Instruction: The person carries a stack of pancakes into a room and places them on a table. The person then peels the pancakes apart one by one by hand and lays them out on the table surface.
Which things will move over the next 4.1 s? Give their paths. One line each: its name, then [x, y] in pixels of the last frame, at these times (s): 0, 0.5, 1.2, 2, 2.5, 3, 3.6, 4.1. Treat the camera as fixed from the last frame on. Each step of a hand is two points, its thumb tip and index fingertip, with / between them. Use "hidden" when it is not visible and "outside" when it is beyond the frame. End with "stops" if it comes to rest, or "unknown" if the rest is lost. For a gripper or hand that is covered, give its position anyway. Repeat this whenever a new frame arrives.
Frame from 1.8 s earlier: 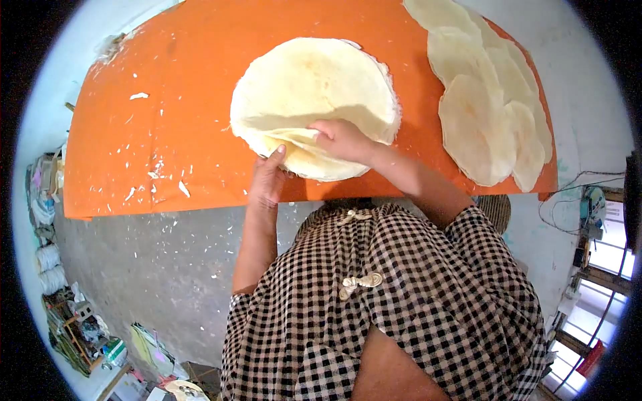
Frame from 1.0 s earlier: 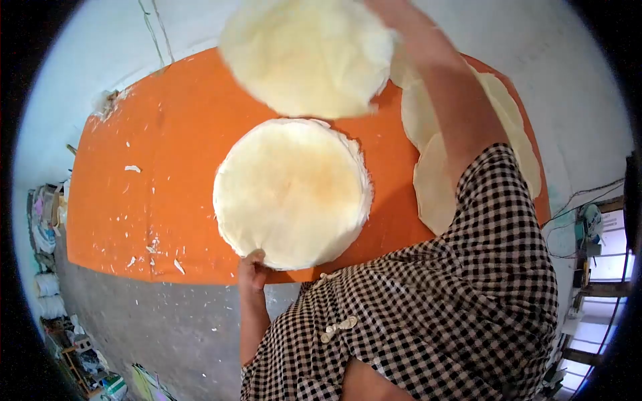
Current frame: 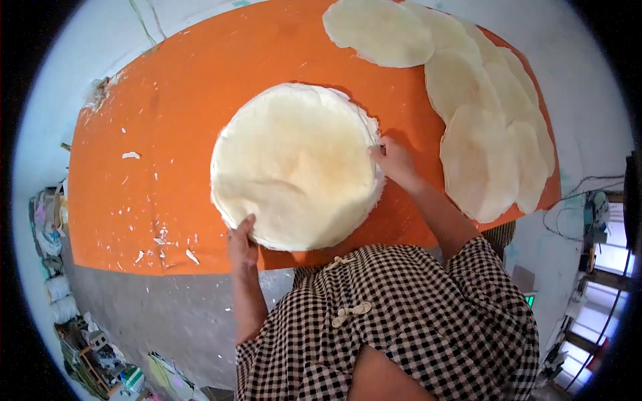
stack of thin pancakes: [297, 167] [297, 167] [305, 176] [324, 159] [301, 168] [297, 172] [307, 164] [304, 171]
thin pale pancake: [296, 166] [298, 163] [306, 173] [333, 139] [445, 85] [451, 126] [445, 137] [445, 137]
left hand: [250, 217]/[247, 207] [246, 205]/[256, 194] [269, 202]/[272, 194] [278, 191]/[282, 187] [253, 208]/[256, 204] [250, 216]/[255, 209] [269, 200]/[275, 191] [271, 204]/[278, 194]
right hand: [370, 151]/[379, 148] [307, 186]/[312, 150] [296, 216]/[299, 207] [310, 171]/[308, 171] [502, 104]/[499, 101] [471, 169]/[470, 172] [295, 213]/[292, 184] [305, 190]/[301, 188]

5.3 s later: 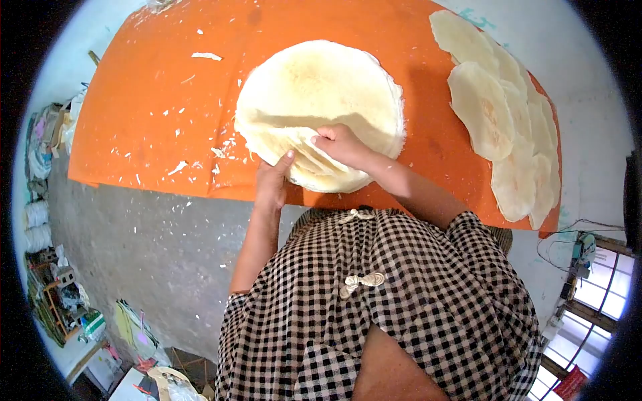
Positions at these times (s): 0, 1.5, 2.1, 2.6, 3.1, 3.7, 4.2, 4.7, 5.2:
stack of thin pancakes: [320, 116] [320, 132] [270, 141] [280, 139] [328, 114] [329, 111] [331, 114] [339, 115] [350, 98]
thin pale pancake: [320, 108] [329, 78] [424, 87] [432, 124] [492, 161] stops
thin pale pancake: hidden hidden [272, 141] [272, 141] [329, 111] [330, 107] [332, 109] [345, 99] [386, 62]
left hand: [291, 150]/[284, 141] [282, 153]/[280, 147] [245, 206]/[251, 197] [251, 195]/[256, 185] [286, 153]/[291, 142] [294, 148]/[296, 142] [294, 149]/[299, 142] [296, 149]/[302, 144] [300, 121]/[297, 114]
right hand: [314, 140]/[319, 148] [364, 53]/[354, 51] [466, 118]/[463, 114] [438, 133]/[450, 119] [317, 164]/[315, 140] [318, 152]/[320, 144] [308, 152]/[313, 141] [330, 123]/[331, 124] [334, 101]/[328, 102]

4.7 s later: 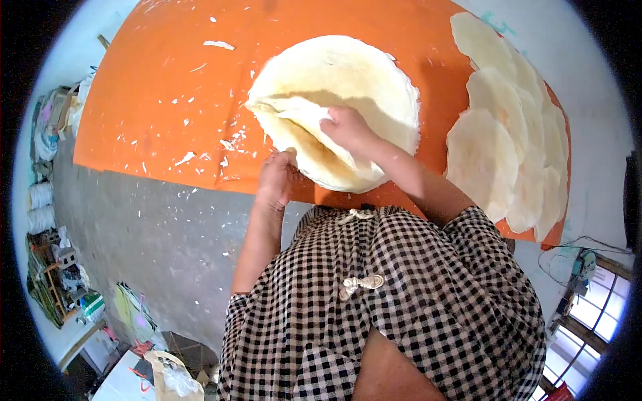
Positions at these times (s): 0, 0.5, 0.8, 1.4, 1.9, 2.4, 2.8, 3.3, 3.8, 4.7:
stack of thin pancakes: [334, 114] [366, 79] [311, 98] [307, 117] [285, 130] [315, 118] [321, 124] [326, 126] [336, 117] [340, 112]
thin pale pancake: [335, 100] [366, 65] outside [442, 7] [429, 3] stops
thin pancake with browned center: hidden hidden [321, 92] [321, 92] [283, 130] [317, 115] [321, 119] [326, 123] [337, 115] outside
left hand: [291, 150]/[298, 145] [293, 123]/[290, 115] [224, 143]/[229, 138] [209, 180]/[214, 170] [220, 178]/[230, 167] [276, 151]/[285, 141] [282, 154]/[286, 143] [292, 155]/[286, 142] [287, 155]/[289, 147] [285, 154]/[285, 149]
right hand: [324, 123]/[326, 124] [327, 101]/[321, 103] outside [472, 61]/[471, 61] [322, 112]/[322, 94] [302, 160]/[299, 130] [311, 147]/[311, 145] [306, 161]/[307, 151] [312, 169]/[308, 155] outside

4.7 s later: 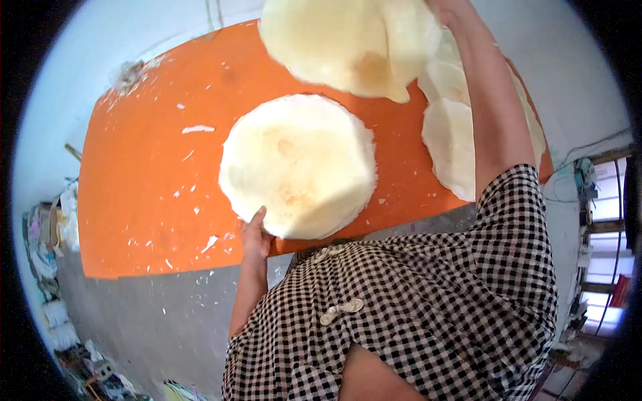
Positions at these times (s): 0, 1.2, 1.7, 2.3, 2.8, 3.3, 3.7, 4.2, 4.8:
thin pancake with browned center: [348, 42] [405, 51] [290, 166] [296, 159] [344, 101] [412, 117] [411, 113] [429, 106] [352, 57]
thin whitish pancake: hidden hidden hidden [291, 216] [293, 188] [252, 183] [101, 185] [157, 218] [167, 217]
left hand: [264, 207]/[265, 203] [244, 216]/[239, 216] [254, 208]/[266, 198] [277, 204]/[278, 199] [248, 216]/[253, 211] [188, 184]/[198, 176] [92, 160]/[94, 153] [215, 228]/[207, 223] [261, 225]/[262, 224]
right hand: [374, 20]/[367, 21] [400, 24]/[395, 22] [304, 234]/[298, 213] [298, 201]/[291, 194] [392, 71]/[392, 73] [452, 106]/[448, 104] [449, 98]/[445, 92] [465, 58]/[456, 51] [404, 23]/[394, 15]

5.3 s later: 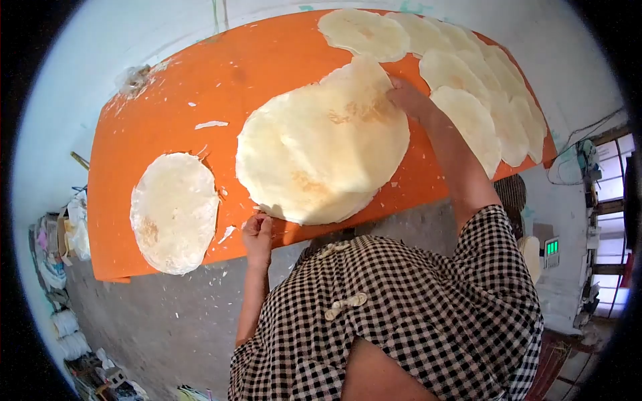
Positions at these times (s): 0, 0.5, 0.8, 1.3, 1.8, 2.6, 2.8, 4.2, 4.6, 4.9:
thin pancake with browned center: [356, 122] [257, 80] [208, 72] [221, 159] [184, 221] stops
thin pale pancake: [303, 167] [303, 167] [303, 167] [303, 167] [320, 165] [295, 166] [295, 167] [281, 172] [283, 168] [285, 168]
left hand: [269, 218]/[270, 220] [257, 246]/[259, 245] [273, 239]/[273, 238] [272, 243]/[274, 243] [275, 229]/[279, 229] [275, 197]/[276, 203] [275, 196]/[275, 201] [263, 193]/[270, 199] [264, 186]/[271, 193] [266, 187]/[273, 192]
right hand: [385, 97]/[372, 90] [273, 33]/[255, 32] [222, 116]/[217, 113] [269, 214]/[251, 199] [308, 202]/[300, 176] [290, 193]/[292, 187] [289, 199]/[291, 192] [283, 204]/[283, 197] [278, 198]/[288, 192] [278, 191]/[289, 191]

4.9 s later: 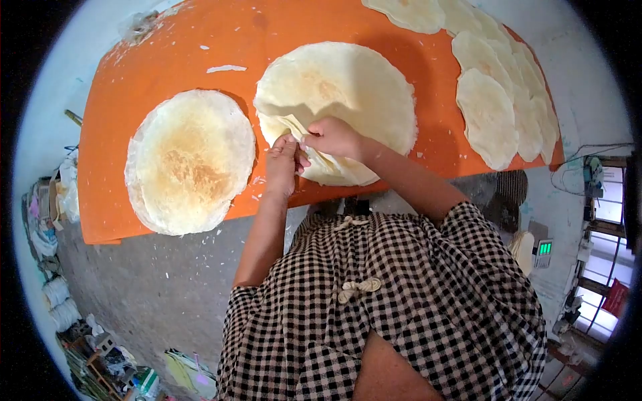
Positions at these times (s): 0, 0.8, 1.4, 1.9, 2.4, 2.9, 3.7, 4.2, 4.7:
thin pale pancake: [336, 110] [337, 104] [378, 77] [461, 24] [459, 53] [473, 56] stops
thin pale pancake: hidden hidden hidden [320, 117] [319, 118] [345, 113] [347, 103] [444, 50] [436, 41]
left hand: [292, 135]/[299, 142] [287, 139]/[291, 143] [268, 134]/[273, 137] [250, 147]/[253, 145] [239, 156]/[244, 159] [281, 131]/[289, 134] [309, 142]/[307, 139] [285, 159]/[281, 153] [319, 144]/[343, 154]
right hand: [305, 141]/[316, 143] [323, 116]/[320, 118] [353, 46]/[346, 46] [477, 25]/[473, 23] [486, 91]/[484, 90] [306, 156]/[311, 129] [337, 129]/[337, 125] [506, 33]/[493, 30] outside

